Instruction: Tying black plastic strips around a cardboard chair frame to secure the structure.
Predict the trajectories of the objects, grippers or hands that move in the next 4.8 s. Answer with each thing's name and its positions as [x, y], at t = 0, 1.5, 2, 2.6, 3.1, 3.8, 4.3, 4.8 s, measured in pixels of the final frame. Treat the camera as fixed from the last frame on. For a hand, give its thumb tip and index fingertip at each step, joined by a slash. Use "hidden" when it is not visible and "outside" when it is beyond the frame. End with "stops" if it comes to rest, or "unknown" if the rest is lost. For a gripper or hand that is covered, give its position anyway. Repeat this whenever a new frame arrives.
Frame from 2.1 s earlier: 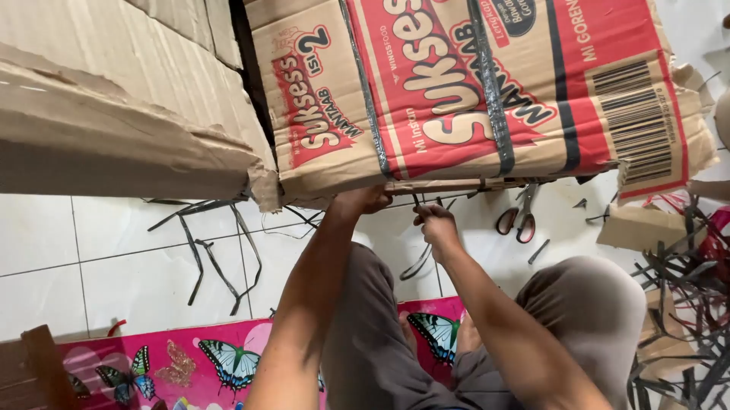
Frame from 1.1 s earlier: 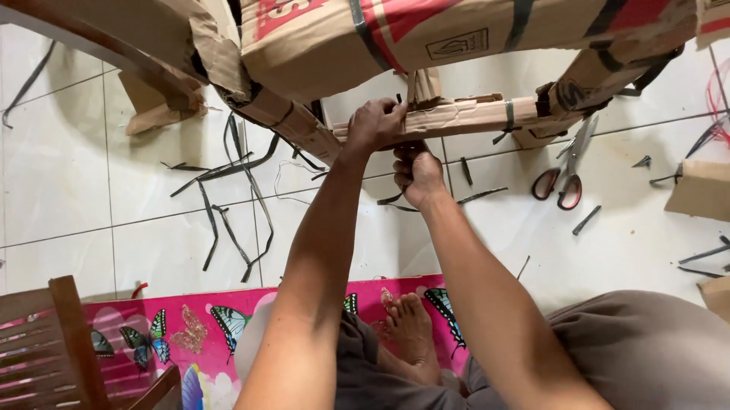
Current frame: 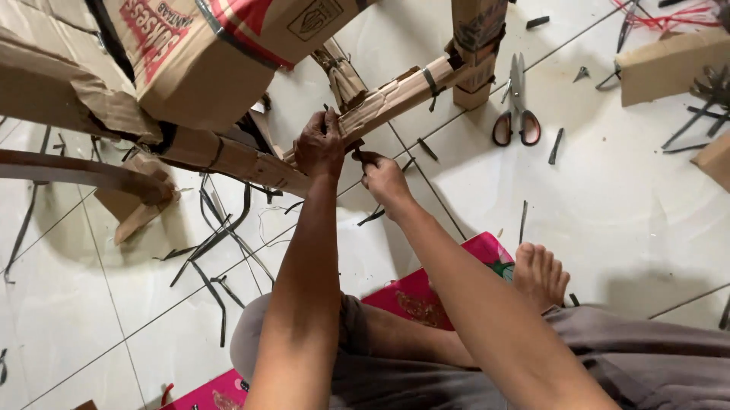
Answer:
left hand: [328, 111]/[337, 120] [331, 129]/[337, 135] [343, 151]/[349, 155] [347, 152]/[357, 155] [358, 168]/[354, 160] [350, 158]/[355, 158] [352, 150]/[358, 158] [349, 158]/[356, 160]
right hand: [367, 166]/[353, 160] [354, 148]/[346, 148] [360, 154]/[356, 151] [345, 136]/[354, 133] [354, 141]/[355, 142] [360, 152]/[354, 152] [363, 165]/[360, 167] [367, 166]/[364, 164]

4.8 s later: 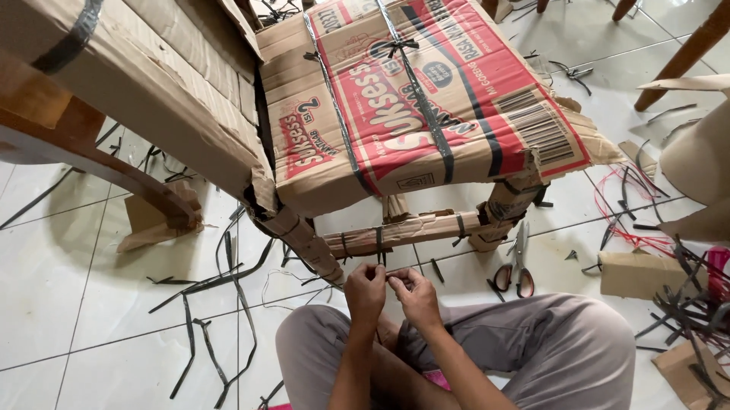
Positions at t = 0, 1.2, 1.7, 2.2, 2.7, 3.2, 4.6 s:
left hand: [379, 267]/[383, 270] [377, 268]/[378, 269] [378, 267]/[379, 267] [360, 281]/[390, 275] [394, 265]/[393, 268] [388, 268]/[387, 269] [384, 263]/[382, 269]
right hand: [391, 279]/[388, 276] [378, 261]/[385, 256] [381, 269]/[385, 265] [397, 274]/[393, 268] [393, 269]/[400, 273] [396, 274]/[392, 277] [386, 248]/[382, 257]

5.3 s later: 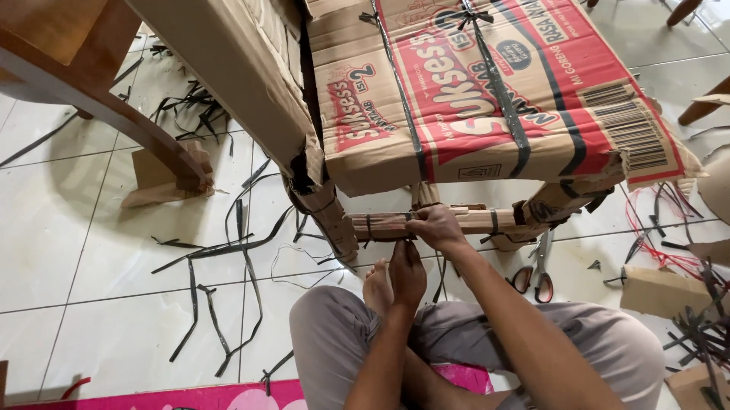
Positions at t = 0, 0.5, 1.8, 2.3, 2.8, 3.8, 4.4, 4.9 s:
left hand: [409, 244]/[415, 249] [415, 245]/[415, 249] [414, 254]/[417, 259] [408, 251]/[417, 262] [403, 253]/[410, 261] [406, 241]/[411, 236] [405, 244]/[403, 231] [404, 246]/[401, 234]
right hand: [407, 224]/[417, 232] [410, 229]/[423, 238] [421, 258]/[413, 252] [420, 242]/[407, 238] [413, 251]/[404, 240] [417, 241]/[419, 241] [410, 241]/[410, 235] [412, 246]/[409, 243]

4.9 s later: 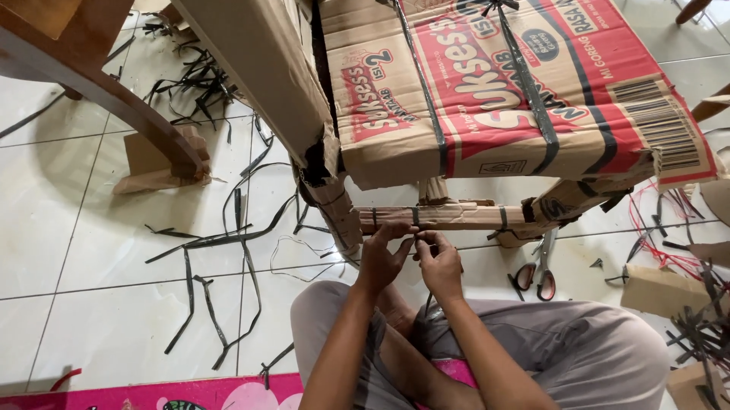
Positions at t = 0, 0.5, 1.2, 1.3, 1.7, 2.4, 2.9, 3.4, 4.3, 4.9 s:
long black plastic strip: [416, 233] [417, 236] [417, 236] [417, 236] [417, 237] [422, 239] [421, 244] [420, 249] [425, 262] [415, 269]
left hand: [412, 240]/[411, 228] [419, 238]/[415, 239] [422, 241]/[414, 243] [417, 238]/[413, 244] [418, 243]/[415, 242] [413, 213]/[413, 217] [423, 202]/[418, 208] [417, 193]/[415, 194] [419, 234]/[429, 240] [416, 238]/[428, 242]
right hand: [419, 240]/[417, 237] [420, 245]/[418, 242] [421, 248]/[415, 242] [420, 249]/[416, 244] [420, 248]/[416, 244] [426, 246]/[420, 238] [425, 253]/[413, 243] [426, 264]/[414, 261] [439, 288]/[429, 291] [519, 285]/[527, 278]

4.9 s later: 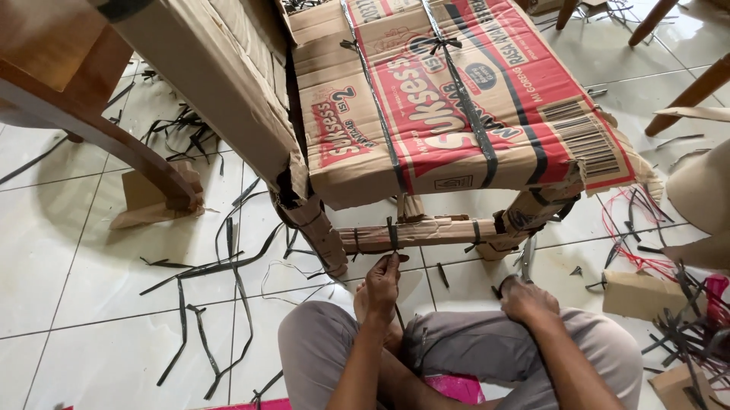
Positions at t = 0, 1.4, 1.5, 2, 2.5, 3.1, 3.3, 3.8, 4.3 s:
scissors with red and black handles: [525, 271] [504, 270] [506, 271] [476, 340] [449, 318] [447, 300] [448, 299] [450, 298] [466, 289]
long black plastic strip: [396, 285] [397, 287] [397, 287] [397, 295] [396, 295] [396, 302] [396, 303] [398, 321] [403, 324]
left hand: [396, 255]/[407, 258] [398, 260]/[410, 274] [395, 258]/[407, 267] [393, 262]/[398, 260] [392, 265]/[393, 268] [391, 264]/[395, 264] [392, 264]/[395, 265] [388, 274]/[393, 278] [355, 270]/[360, 270]
right hand: [502, 297]/[510, 290] [503, 261]/[506, 272] [509, 265]/[505, 273] [477, 366]/[475, 338] [445, 329]/[440, 311] [445, 310]/[442, 293] [449, 307]/[444, 291] [454, 314]/[448, 296] [477, 303]/[476, 290]

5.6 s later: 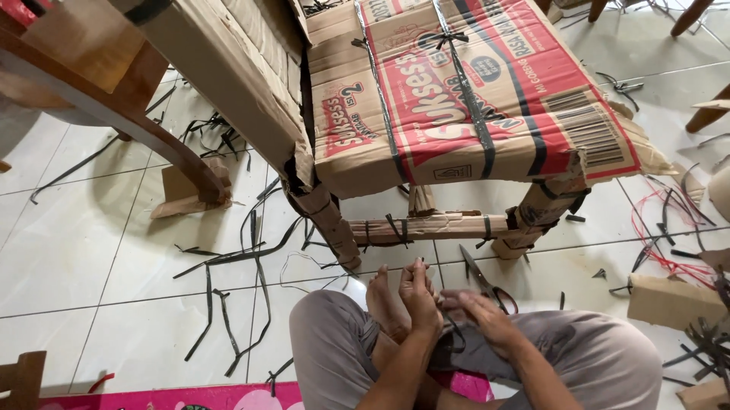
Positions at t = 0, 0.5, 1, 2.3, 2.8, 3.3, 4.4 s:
long black plastic strip: [445, 315] [467, 293] [452, 281] [439, 244] [441, 241] [450, 240] [454, 250]
left hand: [418, 263]/[425, 270] [477, 254]/[470, 217] [458, 226]/[462, 219] [449, 206]/[434, 199] [452, 203]/[450, 206] [455, 216]/[453, 217] [453, 230]/[452, 231]
right hand: [461, 296]/[440, 295] [465, 298]/[470, 309] [465, 294]/[451, 297] [452, 243]/[456, 241] [451, 242]/[456, 242] [451, 260]/[447, 245] [455, 271]/[462, 278]

